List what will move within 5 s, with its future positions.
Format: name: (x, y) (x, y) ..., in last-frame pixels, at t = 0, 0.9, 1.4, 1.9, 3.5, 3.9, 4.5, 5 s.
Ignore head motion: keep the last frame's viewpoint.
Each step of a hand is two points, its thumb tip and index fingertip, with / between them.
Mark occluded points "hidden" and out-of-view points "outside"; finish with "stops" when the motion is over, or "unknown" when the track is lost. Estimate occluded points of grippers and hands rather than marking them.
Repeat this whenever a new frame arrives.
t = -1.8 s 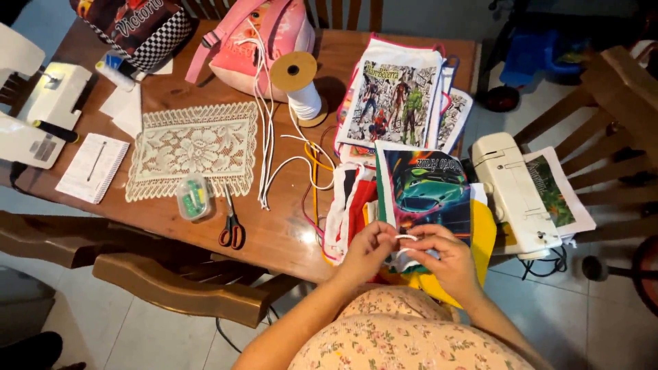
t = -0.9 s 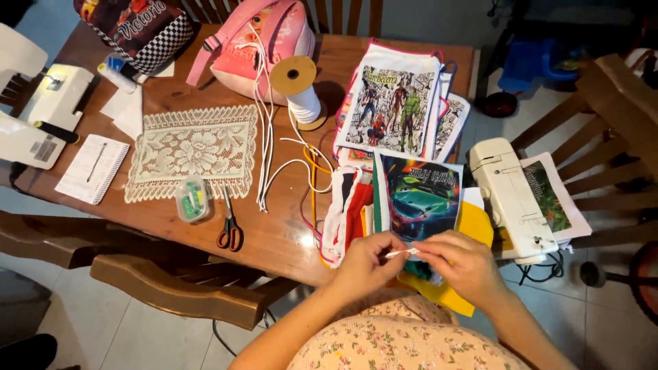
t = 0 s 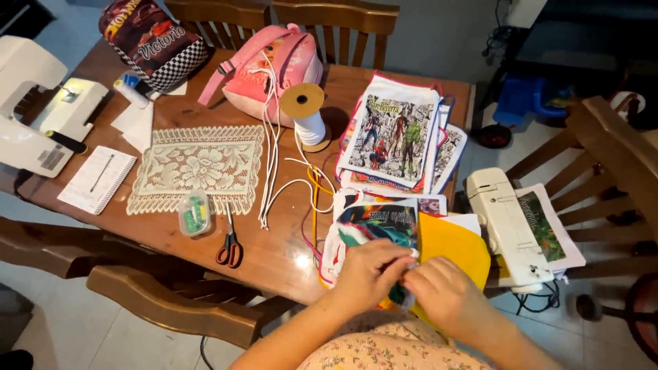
green drawstring bag with car print: (382, 228) (375, 228) (371, 231) (371, 228) (404, 314) (396, 279) (410, 274) (480, 332)
left hand: (410, 260)/(413, 256) (385, 258)/(386, 256) (393, 263)/(396, 257) (378, 261)/(382, 256) unknown
right hand: (402, 282)/(412, 285) (393, 265)/(393, 254) (400, 261)/(400, 262) (391, 267)/(392, 259) (569, 104)/(563, 105) (409, 309)/(412, 284) (443, 276)/(432, 256) (542, 346)/(548, 347)

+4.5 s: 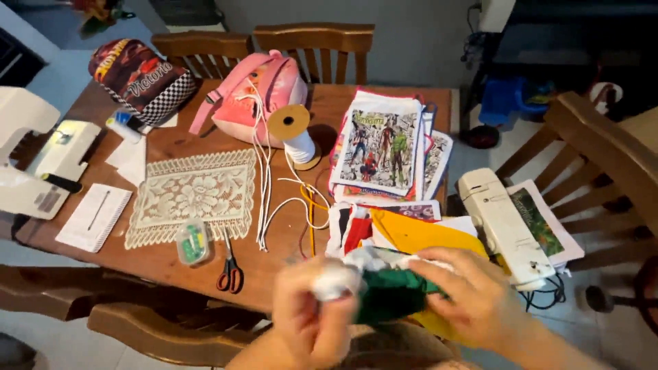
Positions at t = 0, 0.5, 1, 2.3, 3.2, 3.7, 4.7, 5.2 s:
green drawstring bag with car print: (391, 288) (465, 339) (426, 319) (456, 324) (438, 316) (450, 341) (452, 339) (467, 327)
left hand: (350, 301)/(353, 296) (350, 346)/(350, 345) (344, 294)/(342, 292) (353, 322)/(364, 300) (416, 320)/(415, 298) outside (381, 355)/(373, 333) (439, 282)/(456, 273)
right hand: (430, 285)/(415, 266) (525, 348)/(534, 348) outside (568, 353)/(570, 353) (420, 331)/(435, 317) outside outside/(538, 359) (462, 325)/(465, 303)

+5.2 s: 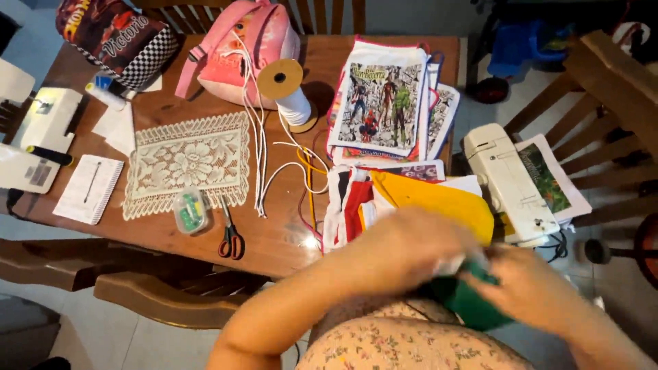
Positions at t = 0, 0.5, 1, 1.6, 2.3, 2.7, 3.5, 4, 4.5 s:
green drawstring bag with car print: (473, 296) (591, 280) (466, 237) (472, 253) (481, 280) (409, 228) (425, 258) stops
yellow fabric bag: (437, 206) (437, 206) (426, 192) (501, 233) (485, 215) (374, 167) (388, 171) stops
red fabric bag with blue printed front: (356, 206) (356, 206) (356, 206) (408, 234) (294, 240) (330, 219) (416, 238) (398, 205) (390, 205)
left hand: (447, 254)/(466, 245) (377, 222)/(360, 214) (388, 216)/(389, 214) (360, 220)/(356, 214) (204, 254)/(202, 246) (410, 263)/(414, 245) (386, 226)/(391, 225) (362, 203)/(368, 186) (379, 209)/(385, 191)
right hand: (467, 291)/(470, 269) (633, 276)/(624, 265) (392, 233)/(400, 217) (515, 232)/(525, 229) (490, 213)/(496, 199) (416, 210)/(393, 207) (438, 208)/(436, 193) (414, 199)/(430, 176) (408, 194)/(415, 173)

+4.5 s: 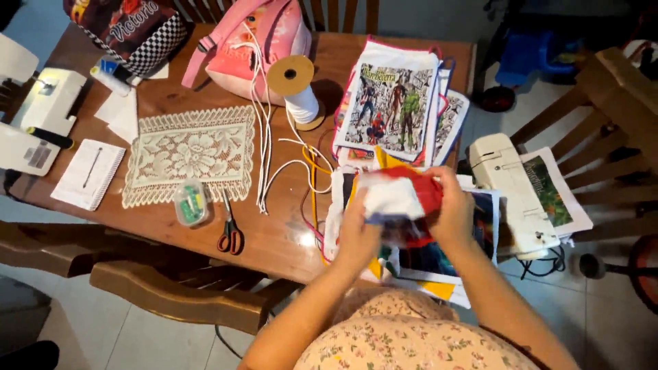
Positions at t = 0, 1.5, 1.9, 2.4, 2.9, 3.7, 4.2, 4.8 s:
red fabric bag with blue printed front: (401, 206) (362, 232) (394, 221) (383, 256) (370, 240) (381, 217) (392, 237) (394, 238)
left hand: (387, 209)/(393, 192) (348, 195)/(358, 188) (374, 231)/(378, 213) (390, 275)/(401, 260) (404, 242)/(396, 218) (374, 216)/(367, 215) (372, 215)/(366, 226) (383, 236)/(372, 221)
right hand: (415, 195)/(424, 175) (369, 259)/(376, 243) (414, 200)/(412, 185) (368, 218)/(362, 212) (402, 227)/(395, 233) (403, 251)/(426, 194) (393, 260)/(400, 237) (390, 260)/(401, 231)

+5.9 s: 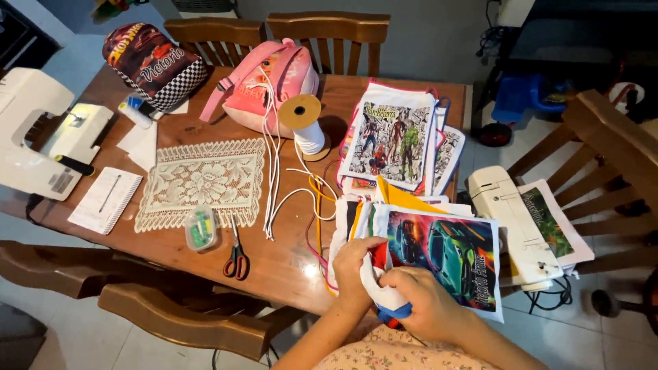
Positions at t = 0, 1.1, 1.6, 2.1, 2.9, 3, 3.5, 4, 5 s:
red fabric bag with blue printed front: (386, 286) (406, 262) (424, 255) (428, 272) (410, 283) (417, 285) (406, 265) (418, 274) (418, 275)
left hand: (386, 253)/(386, 244) (358, 231)/(361, 228) (342, 213)/(345, 214) (434, 297)/(425, 305) (316, 291)/(322, 300) (373, 313)/(372, 318) (409, 259)/(409, 260) (407, 272)/(407, 258) (412, 276)/(407, 259)
right hand: (384, 305)/(382, 288) (466, 239)/(452, 233) (526, 272)/(506, 292) (437, 261)/(430, 257) (495, 265)/(491, 265) (464, 252)/(452, 236) (443, 259)/(434, 254) (432, 270)/(426, 254) (420, 273)/(419, 262)

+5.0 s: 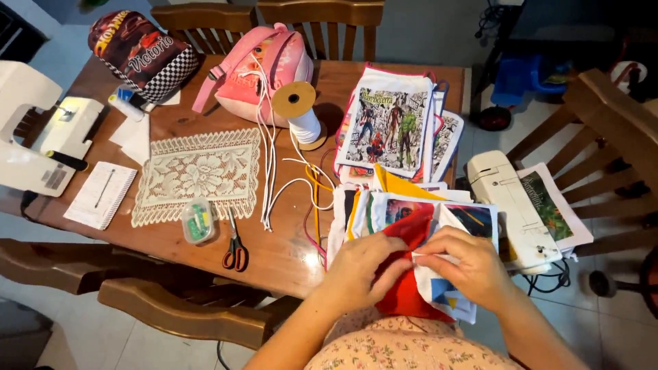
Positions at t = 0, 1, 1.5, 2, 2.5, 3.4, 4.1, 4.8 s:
red fabric bag with blue printed front: (416, 265) (407, 276) (379, 290) (371, 294) (364, 296) (360, 245) (381, 270) (388, 267)
scissors with red and black handles: (234, 245) (234, 245) (234, 245) (225, 242) (259, 223) (437, 261) (444, 286) (445, 290)
left hand: (411, 267)/(405, 250) (404, 274)/(402, 264) (387, 296)/(390, 294) (358, 286)/(362, 281) (363, 291)/(358, 291) (376, 269)/(381, 261) (394, 304)/(394, 290) (400, 306)/(391, 296)
right hand: (419, 263)/(417, 252) (408, 267)/(409, 265) (332, 251)/(337, 249) (239, 280)/(229, 266) (270, 238)/(274, 229) (450, 285)/(470, 253) (490, 294)/(496, 278) (466, 303)/(503, 292)

